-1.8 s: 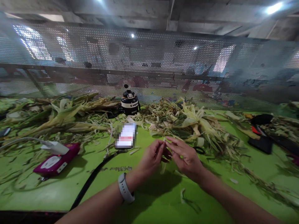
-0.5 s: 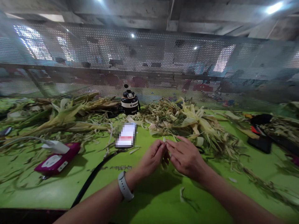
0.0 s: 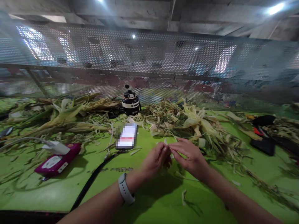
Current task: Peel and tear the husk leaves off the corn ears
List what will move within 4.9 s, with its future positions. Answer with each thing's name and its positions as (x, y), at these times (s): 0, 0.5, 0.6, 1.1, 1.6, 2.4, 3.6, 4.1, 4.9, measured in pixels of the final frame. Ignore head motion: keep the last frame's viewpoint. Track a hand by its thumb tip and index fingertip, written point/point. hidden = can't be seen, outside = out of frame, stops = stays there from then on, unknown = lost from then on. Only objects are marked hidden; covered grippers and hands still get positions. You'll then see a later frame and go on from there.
left hand: (170, 147)/(169, 156) (169, 147)/(168, 156) (169, 147)/(167, 155) (170, 147)/(168, 156) (170, 148)/(167, 154) (174, 152)/(170, 157) (171, 149)/(169, 156) stops

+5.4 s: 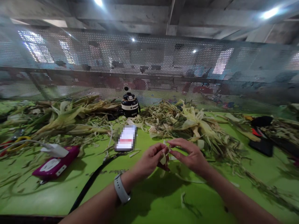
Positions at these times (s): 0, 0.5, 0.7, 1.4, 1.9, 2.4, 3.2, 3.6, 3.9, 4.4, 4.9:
left hand: (170, 149)/(169, 153) (170, 149)/(169, 154) (169, 150)/(168, 155) (167, 152)/(167, 155) (168, 159)/(174, 163) (158, 140)/(156, 136) (171, 149)/(167, 149) (171, 150)/(168, 152) (170, 149)/(168, 152) (171, 150)/(170, 155) (169, 148)/(168, 154)
right hand: (171, 153)/(167, 145) (172, 152)/(167, 147) (171, 152)/(166, 149) (171, 152)/(166, 150) (178, 143)/(173, 141) (174, 152)/(169, 152) (173, 150)/(168, 150) (173, 149)/(169, 149) (173, 150)/(168, 149) (173, 152)/(166, 149) (172, 156)/(166, 149)

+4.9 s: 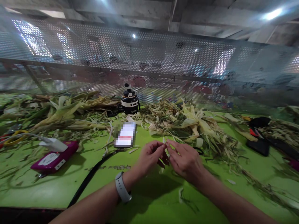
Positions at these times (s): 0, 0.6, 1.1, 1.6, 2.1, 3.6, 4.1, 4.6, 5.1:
pale folded corn husk strips: (165, 146) (167, 147) (165, 146) (166, 146) (164, 145) (166, 153) (165, 153) (169, 153) (169, 153)
right hand: (171, 154)/(165, 146) (171, 148)/(166, 144) (172, 153)/(164, 148) (173, 152)/(164, 145) (172, 150)/(164, 147) (166, 149)/(166, 150) (165, 153)/(162, 151) (171, 147)/(168, 155) (172, 149)/(171, 154)

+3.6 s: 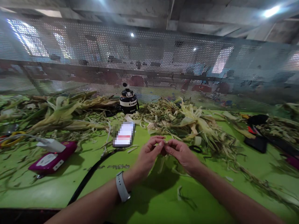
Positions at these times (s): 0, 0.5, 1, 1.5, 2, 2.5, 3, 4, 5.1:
black-handled scissors: (193, 148) (193, 148) (193, 148) (193, 148) hidden hidden hidden (191, 152) (185, 162)
left hand: (164, 143)/(166, 146) (163, 142)/(165, 144) (164, 146)/(169, 144) (167, 147)/(169, 147) (168, 150)/(172, 146) (168, 148)/(169, 148) (168, 149)/(167, 149) (164, 144)/(161, 143) (166, 146)/(159, 143)
right hand: (164, 148)/(164, 148) (163, 151)/(161, 150) (169, 145)/(166, 153) (171, 147)/(169, 153) (171, 152)/(167, 153) (174, 146)/(172, 147) (176, 141)/(176, 145) (199, 160)/(199, 157) (180, 169)/(186, 164)

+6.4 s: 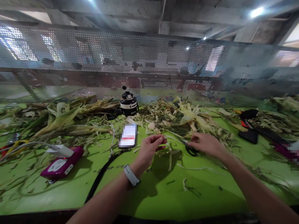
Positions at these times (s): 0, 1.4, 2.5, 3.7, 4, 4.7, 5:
pale folded corn husk strips: (167, 144) (169, 143) (168, 136) (167, 137) (167, 137) (166, 140) (165, 139)
right hand: (187, 143)/(191, 144) (168, 143)/(168, 145) (172, 138)/(170, 141) (172, 138)/(171, 140) (172, 137)/(170, 139) (169, 140)/(168, 143) (167, 141)/(167, 145)

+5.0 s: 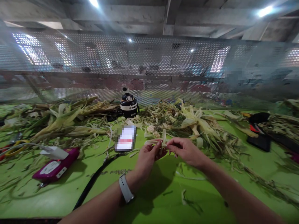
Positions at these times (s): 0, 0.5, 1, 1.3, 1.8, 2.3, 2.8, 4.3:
left hand: (164, 143)/(162, 142) (163, 143)/(161, 143) (163, 143)/(162, 143) (166, 146)/(165, 141) (167, 147)/(165, 141) (166, 145)/(164, 142) (166, 145)/(162, 142) (168, 145)/(167, 150)
right hand: (165, 146)/(165, 150) (164, 147)/(164, 151) (163, 147)/(165, 152) (166, 144)/(168, 147) (166, 144)/(168, 148) (167, 143)/(169, 141) (167, 143)/(168, 141) (170, 141)/(170, 143)

